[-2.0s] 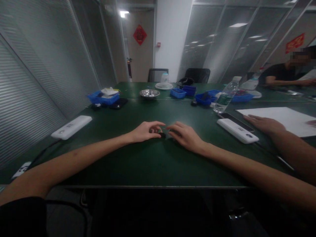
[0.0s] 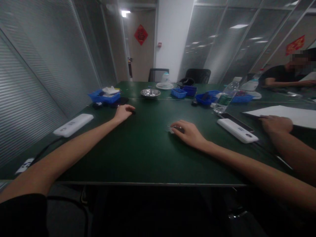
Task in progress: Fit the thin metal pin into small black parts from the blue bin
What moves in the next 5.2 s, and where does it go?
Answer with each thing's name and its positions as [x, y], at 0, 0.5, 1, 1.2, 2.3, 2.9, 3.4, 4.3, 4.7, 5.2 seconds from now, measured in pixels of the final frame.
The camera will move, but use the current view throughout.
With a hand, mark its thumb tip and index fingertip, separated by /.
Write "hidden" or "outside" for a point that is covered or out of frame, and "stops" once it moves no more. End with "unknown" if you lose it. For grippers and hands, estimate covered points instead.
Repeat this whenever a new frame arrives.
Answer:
thin metal pin: [170, 126] [169, 126] [169, 126] [169, 126] [168, 128] [165, 131] [165, 132] [166, 129] [170, 124] [169, 125]
small black part: hidden hidden [134, 113] [134, 113] [149, 121] [160, 132] [162, 133] [162, 134] [161, 133] [153, 123]
left hand: [132, 113]/[135, 109] [133, 111]/[136, 109] [133, 111]/[136, 107] [134, 112]/[136, 107] [148, 122]/[152, 116] [158, 134]/[161, 131] [158, 134]/[164, 132] [159, 136]/[167, 127] [159, 135]/[162, 133] [151, 124]/[156, 122]
right hand: [173, 130]/[171, 128] [174, 130]/[171, 128] [173, 130]/[171, 128] [173, 130]/[171, 128] [173, 132]/[170, 130] [172, 136]/[168, 133] [171, 137]/[167, 133] [171, 134]/[166, 128] [174, 128]/[172, 126] [174, 129]/[171, 127]

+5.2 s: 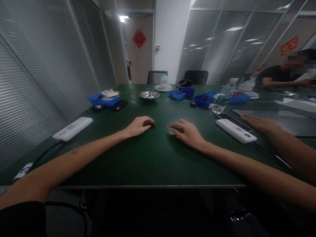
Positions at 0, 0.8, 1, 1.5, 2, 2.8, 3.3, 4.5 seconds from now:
thin metal pin: [168, 126] [168, 127] [168, 127] [167, 128] [165, 133] [165, 135] [167, 127] [165, 135]
small black part: [152, 125] [126, 113] hidden hidden hidden hidden hidden hidden
small black part: hidden hidden hidden [127, 112] [161, 135] stops
left hand: [151, 126]/[155, 123] [126, 113]/[130, 111] [126, 113]/[130, 111] [127, 113]/[127, 111] [159, 136]/[161, 134] [160, 137]/[161, 136] [159, 136]/[162, 129] [159, 135]/[162, 135]
right hand: [173, 130]/[171, 128] [173, 131]/[170, 128] [172, 131]/[170, 128] [172, 132]/[170, 129] [171, 137]/[167, 133] [170, 139]/[166, 135] [172, 131]/[170, 129] [170, 139]/[165, 136]

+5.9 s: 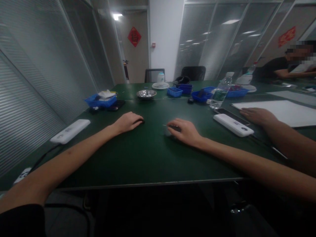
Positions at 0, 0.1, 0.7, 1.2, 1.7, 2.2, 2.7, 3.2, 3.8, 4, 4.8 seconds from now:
small black part: [143, 121] [135, 117] [124, 114] hidden hidden hidden hidden hidden hidden hidden hidden
small black part: hidden hidden hidden [132, 115] [132, 115] [132, 115] [132, 115] [133, 114] [138, 117] [153, 126] [159, 131]
left hand: [141, 123]/[144, 121] [135, 118]/[137, 116] [126, 113]/[123, 113] [131, 115]/[134, 113] [133, 117]/[132, 118] [130, 111]/[130, 111] [132, 112]/[133, 112] [132, 113]/[134, 113] [138, 117]/[139, 116] [153, 127]/[154, 126] [157, 133]/[161, 132]

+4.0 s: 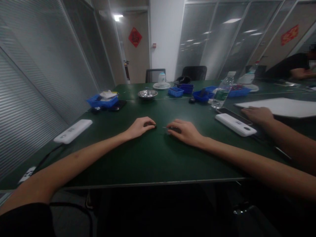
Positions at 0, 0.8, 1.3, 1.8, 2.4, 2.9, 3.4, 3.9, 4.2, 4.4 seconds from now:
thin metal pin: [165, 127] [164, 129] [164, 131] [164, 131] [170, 122] stops
small black part: [155, 126] [160, 131] [162, 133] [162, 134] [162, 128] [152, 116] [134, 112] hidden hidden hidden
left hand: [154, 127]/[156, 126] [158, 133]/[163, 132] [159, 134]/[164, 133] [162, 137]/[164, 132] [162, 130]/[162, 128] [152, 118]/[153, 116] [135, 113]/[134, 111] [132, 112]/[133, 108] stops
right hand: [170, 132]/[167, 128] [169, 135]/[165, 131] [168, 136]/[163, 132] [168, 135]/[165, 132] [173, 126]/[172, 124] stops

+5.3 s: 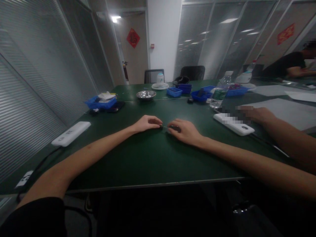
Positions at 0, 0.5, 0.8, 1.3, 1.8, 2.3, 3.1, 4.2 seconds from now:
small black part: [161, 126] [163, 128] [162, 129] [163, 129] [161, 129] [162, 129] [163, 128] [156, 120]
left hand: [159, 128]/[163, 124] [160, 131]/[164, 126] [160, 130]/[165, 121] [161, 129]/[162, 128] [160, 127]/[162, 128] [160, 128]/[162, 128] [161, 129]/[164, 127] [156, 121]/[157, 119]

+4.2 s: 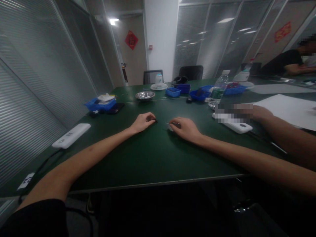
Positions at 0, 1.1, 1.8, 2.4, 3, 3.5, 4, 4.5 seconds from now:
small black part: [156, 120] [147, 117] [143, 116] [152, 119] [163, 127] stops
left hand: [155, 121]/[156, 119] [146, 118]/[145, 117] [143, 116]/[145, 115] [152, 120]/[154, 117] [161, 128]/[165, 124] stops

